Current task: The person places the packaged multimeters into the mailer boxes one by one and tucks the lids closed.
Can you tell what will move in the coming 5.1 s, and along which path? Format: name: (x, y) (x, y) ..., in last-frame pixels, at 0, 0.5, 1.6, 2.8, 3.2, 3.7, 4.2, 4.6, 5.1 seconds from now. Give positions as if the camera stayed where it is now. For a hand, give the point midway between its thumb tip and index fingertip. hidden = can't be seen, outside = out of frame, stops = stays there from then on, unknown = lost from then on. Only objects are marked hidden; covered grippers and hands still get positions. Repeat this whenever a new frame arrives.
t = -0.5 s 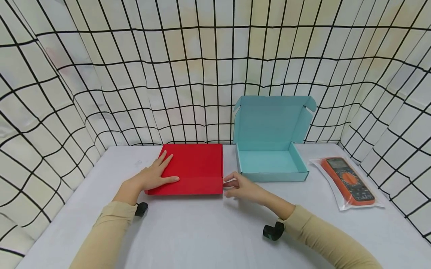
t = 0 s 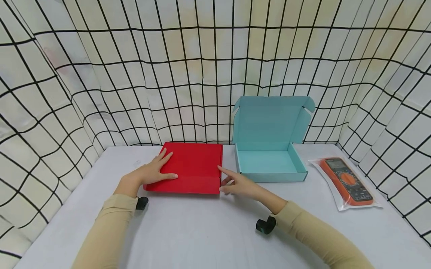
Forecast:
left hand: (168, 164) (168, 163) (158, 162) (145, 180) (146, 182) (145, 182) (144, 181) (145, 179) (145, 177)

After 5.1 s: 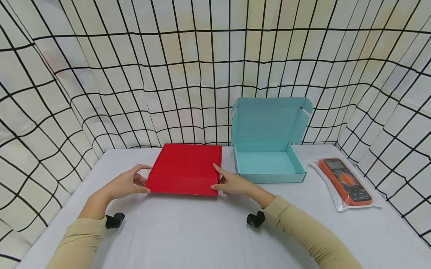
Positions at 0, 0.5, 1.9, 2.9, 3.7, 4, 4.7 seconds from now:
left hand: (144, 179) (150, 173) (162, 174) stops

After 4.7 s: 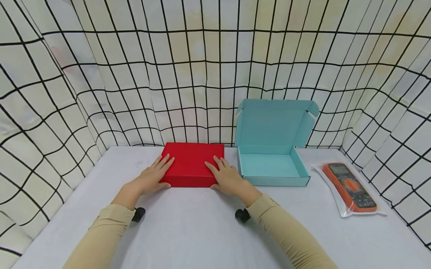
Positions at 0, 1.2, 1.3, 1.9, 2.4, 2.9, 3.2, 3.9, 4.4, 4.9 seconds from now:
left hand: (165, 172) (167, 170) (167, 170) (167, 170) (168, 170) (171, 169) (172, 163) (186, 147) (202, 148) (223, 152)
right hand: (201, 176) (199, 173) (199, 173) (199, 172) (199, 173) (202, 173) (205, 172) (232, 158) (262, 146) (293, 146)

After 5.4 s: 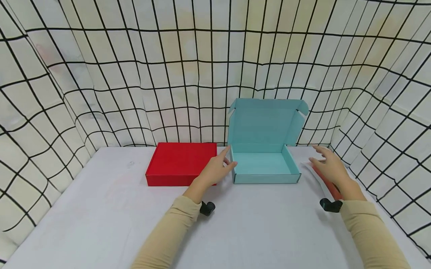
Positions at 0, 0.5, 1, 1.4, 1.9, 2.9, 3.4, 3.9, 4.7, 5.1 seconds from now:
orange multimeter in plastic bag: (332, 187) (332, 187) (333, 179) (332, 179) (334, 179) (336, 163) (322, 156) (302, 154) (278, 150) (272, 150)
left hand: (226, 155) (227, 161) (227, 165) stops
right hand: (302, 151) (309, 164) (309, 166) (310, 166) (312, 166) (309, 153) (295, 154) (275, 156) (254, 154) (245, 156)

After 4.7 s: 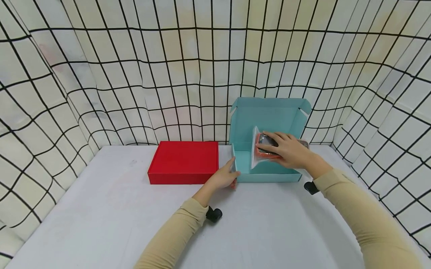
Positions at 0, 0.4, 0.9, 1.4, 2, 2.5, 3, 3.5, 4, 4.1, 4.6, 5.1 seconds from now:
orange multimeter in plastic bag: (279, 149) (272, 149) (267, 151) (264, 155) (262, 158) stops
left hand: (229, 164) (229, 164) (229, 164) (228, 164) (229, 165) (229, 165) (229, 164) (230, 164) (223, 150) (221, 146) (215, 135) (222, 132)
right hand: (255, 153) (246, 155) (241, 157) (241, 160) (238, 162) (238, 163) (239, 163) (247, 161) (265, 149) (270, 144) (294, 129) (291, 131)

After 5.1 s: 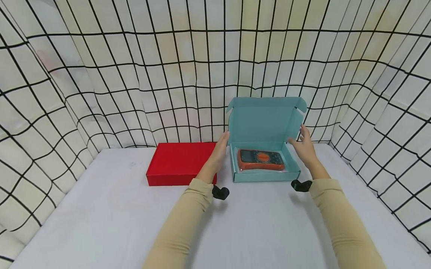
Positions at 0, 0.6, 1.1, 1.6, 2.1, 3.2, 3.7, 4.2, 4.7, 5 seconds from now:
light blue mailer box: (263, 146) (264, 146) (264, 147) (265, 148) (265, 149) (266, 153) (266, 156) (266, 159) stops
left hand: (220, 132) (222, 133) (223, 135) (223, 137) (224, 139) (221, 139) (221, 141) (222, 146) (226, 151) (227, 154)
right hand: (288, 130) (285, 134) (284, 138) (284, 141) (284, 144) (291, 145) (291, 148) (293, 153) (300, 145) (293, 150)

